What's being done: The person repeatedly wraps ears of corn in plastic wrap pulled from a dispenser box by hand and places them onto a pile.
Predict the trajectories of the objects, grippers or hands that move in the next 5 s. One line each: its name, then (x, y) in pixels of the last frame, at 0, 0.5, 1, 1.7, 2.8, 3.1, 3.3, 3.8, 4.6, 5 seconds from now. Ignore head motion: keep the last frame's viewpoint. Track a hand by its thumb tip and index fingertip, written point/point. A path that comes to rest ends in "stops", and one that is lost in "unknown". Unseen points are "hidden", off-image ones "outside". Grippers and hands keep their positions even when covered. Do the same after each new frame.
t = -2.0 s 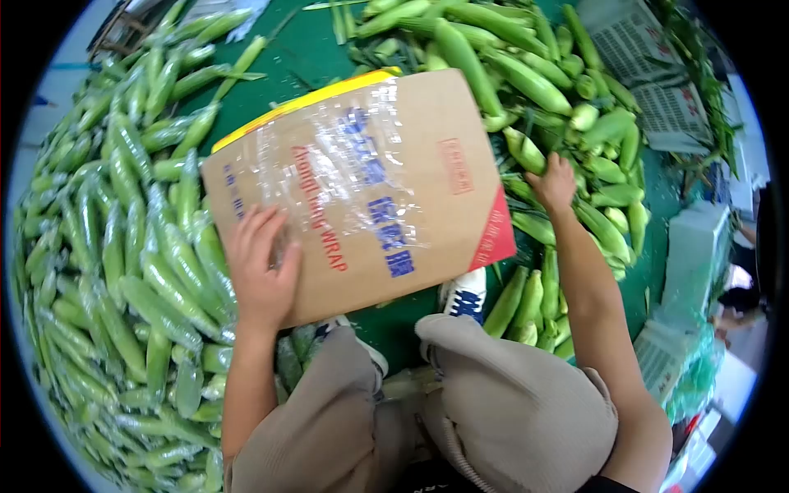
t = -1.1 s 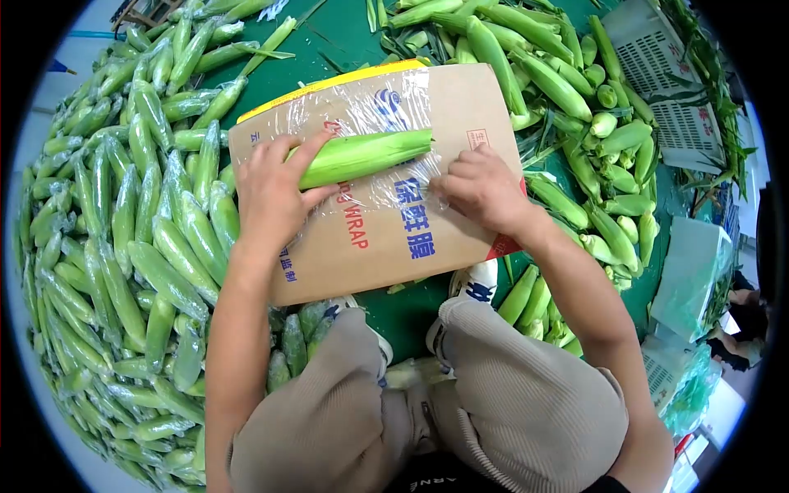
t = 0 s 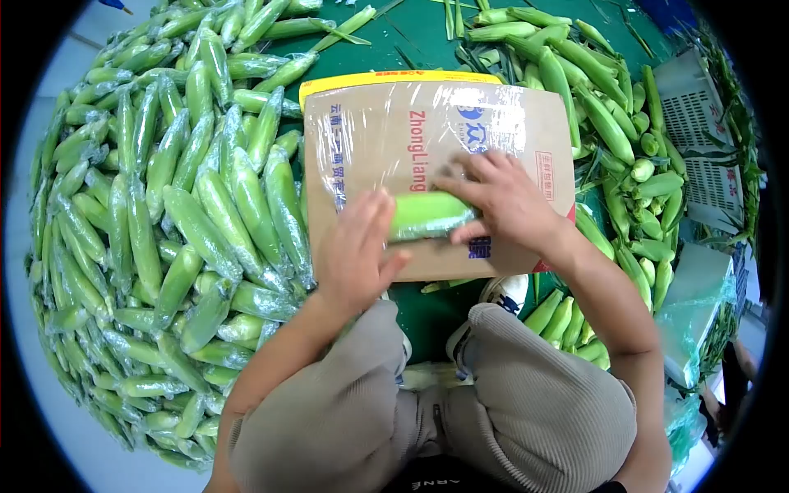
ear of corn: (417, 216) (409, 129) (453, 282) (289, 213) hidden hidden hidden hidden hidden hidden
ear of corn: hidden hidden hidden hidden (678, 204) (443, 86) (411, 120) (411, 129) (394, 135) (412, 156)
left hand: (408, 243)/(393, 213) (396, 149)/(430, 105) (418, 310)/(448, 263) (286, 224)/(234, 178) (367, 201)/(362, 164) (380, 164)/(353, 113) (399, 143)/(414, 96) (403, 152)/(417, 103) (355, 173)/(310, 138) (314, 195)/(307, 192)
right hand: (454, 228)/(444, 173) (437, 157)/(445, 129) (407, 153)/(386, 113) (350, 320)/(330, 251) (712, 226)/(714, 218) (535, 98)/(523, 81) (488, 135)/(487, 112) (524, 200)/(534, 166) (430, 165)/(439, 114) (458, 188)/(456, 135)

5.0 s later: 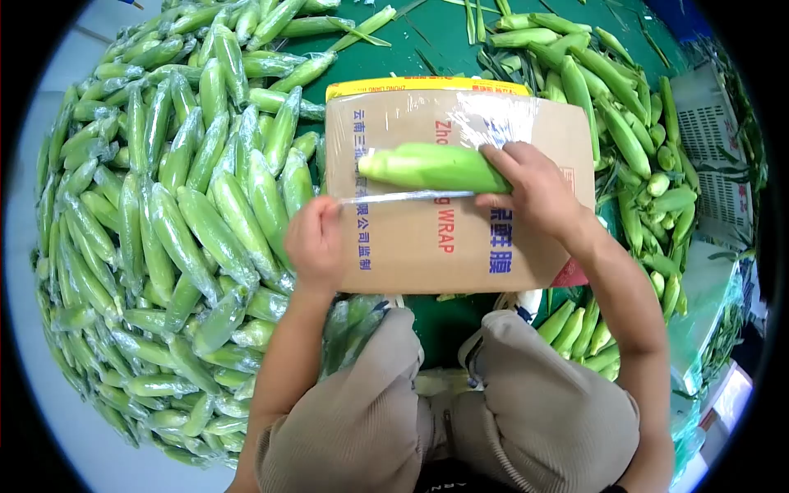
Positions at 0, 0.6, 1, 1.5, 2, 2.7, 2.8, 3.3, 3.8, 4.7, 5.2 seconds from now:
ear of corn: (438, 169) (422, 119) (472, 202) (438, 360) (170, 270) hidden hidden hidden hidden hidden hidden
ear of corn: hidden hidden hidden hidden hidden (623, 223) (631, 275) (465, 145) (477, 161) (444, 251) (460, 146)
left hand: (336, 205)/(329, 201) (414, 84)/(402, 61) (442, 217)/(456, 178) (409, 390)/(449, 333) (213, 277)/(196, 251) (386, 219)/(390, 175) (412, 224)/(417, 184) (443, 177)/(456, 121) (437, 191)/(459, 136) (428, 259)/(430, 234) (407, 157)/(432, 110)
right hand: (483, 203)/(484, 150) (445, 150)/(461, 100) (448, 138)/(427, 109) (477, 379)/(445, 331) (397, 346)/(370, 256) (625, 254)/(648, 234) (646, 300)/(661, 260) (508, 188)/(508, 120) (576, 191)/(576, 179) (476, 284)/(463, 223) (444, 177)/(452, 137)

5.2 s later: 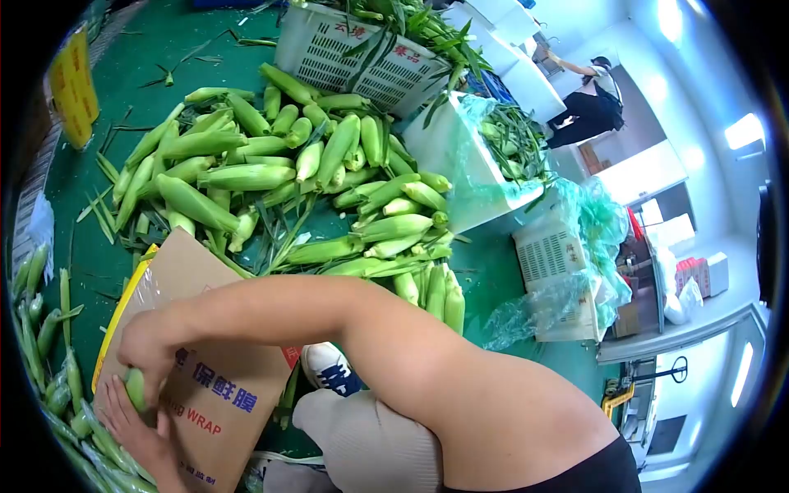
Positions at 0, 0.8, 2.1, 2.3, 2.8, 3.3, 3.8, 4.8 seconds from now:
ear of corn: (137, 387) (283, 488) hidden hidden hidden hidden hidden hidden
ear of corn: hidden hidden (306, 262) (319, 236) (117, 398) (139, 405) (115, 411) (121, 417)
left hand: (140, 410)/(112, 378) outside/(243, 474) (206, 435)/(177, 414) (205, 436)/(177, 416) (140, 412)/(95, 400) (165, 410)/(131, 370) (158, 437)/(141, 429) (130, 392)/(106, 380)
right hand: (157, 407)/(141, 367) (331, 481)/(278, 476) (331, 270)/(319, 244) (325, 244)/(325, 219) (146, 391)/(124, 365) (184, 336)/(163, 334) (166, 378)/(138, 347) (149, 387)/(115, 345)

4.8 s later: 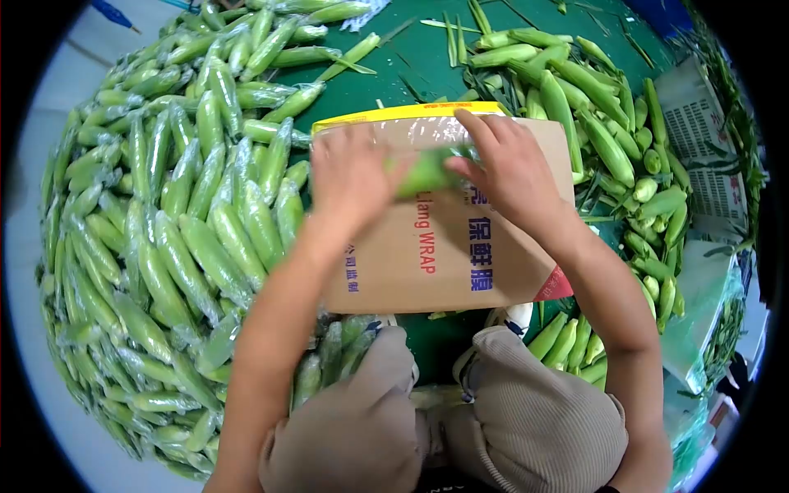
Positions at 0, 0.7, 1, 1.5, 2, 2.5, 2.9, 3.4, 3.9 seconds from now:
ear of corn: (417, 174) (471, 267) (462, 382) (334, 352) (93, 261) (83, 262) hidden hidden hidden
ear of corn: hidden hidden hidden hidden hidden hidden (663, 263) (432, 186) (429, 193)
left hand: (400, 165)/(381, 133) (439, 279)/(446, 239) (420, 405)/(436, 382) (326, 299)/(317, 258) (143, 283)/(116, 269) (396, 262)/(402, 236) (400, 258)/(401, 236) (394, 218)/(394, 172) (398, 222)/(403, 168)
right hand: (444, 186)/(455, 128) (418, 224)/(399, 180) (419, 231)/(397, 184) (412, 366)/(399, 317) (580, 220)/(586, 193) (614, 273)/(626, 260) (676, 259)/(696, 251) (515, 246)/(514, 184) (495, 202)/(500, 175)

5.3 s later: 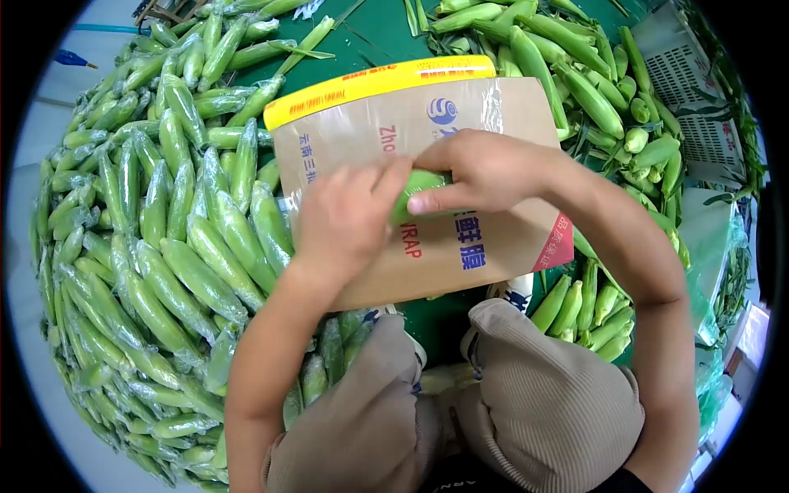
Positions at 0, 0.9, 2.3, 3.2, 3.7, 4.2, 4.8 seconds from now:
ear of corn: (407, 197) (353, 359) hidden hidden (112, 355) stops
ear of corn: hidden hidden (683, 178) (400, 187) (394, 181) (368, 152) (446, 273)
left hand: (384, 209)/(402, 161) (337, 342)/(311, 277) (362, 238)/(350, 198) (403, 215)/(413, 154) (302, 231)/(300, 219) (356, 114)/(331, 73) (414, 309)/(421, 268)
right hand: (415, 210)/(424, 183) (434, 372)/(411, 329) (717, 199)/(717, 190) (457, 200)/(463, 163) (458, 208)/(431, 158) (410, 180)/(400, 119) (393, 183)/(362, 144)

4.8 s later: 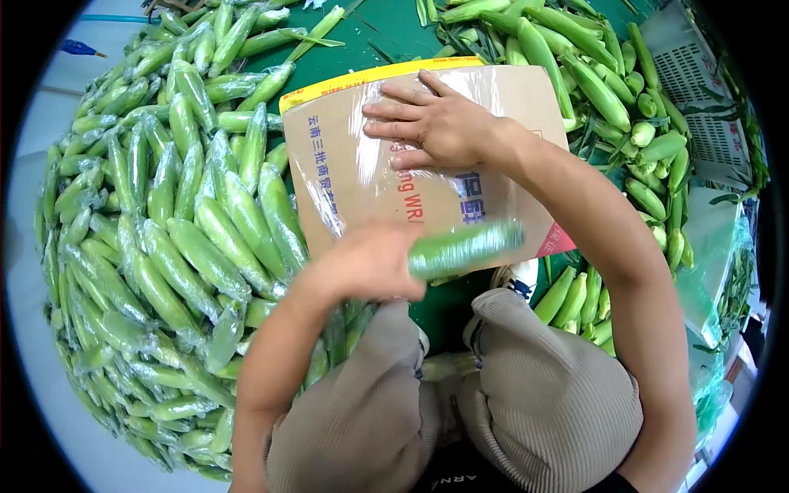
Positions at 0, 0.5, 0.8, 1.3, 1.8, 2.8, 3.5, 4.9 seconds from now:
ear of corn: (450, 253) (359, 310) (173, 328) hidden hidden hidden hidden hidden
ear of corn: hidden hidden hidden (593, 239) (596, 222) (404, 112) (398, 111) (457, 339)
left hand: (417, 288)/(425, 248) (315, 304)/(293, 236) (169, 336)/(161, 302) (372, 224)/(363, 183) (384, 219)/(379, 185) (373, 143)/(382, 91) (323, 167)/(316, 153) (417, 373)/(429, 334)
right hand: (399, 163)/(370, 126) (419, 349)/(399, 296) (355, 320)/(312, 256) (641, 226)/(653, 209) (594, 237)/(629, 205) (503, 164)/(502, 153) (448, 137)/(450, 98) (392, 171)/(363, 138)

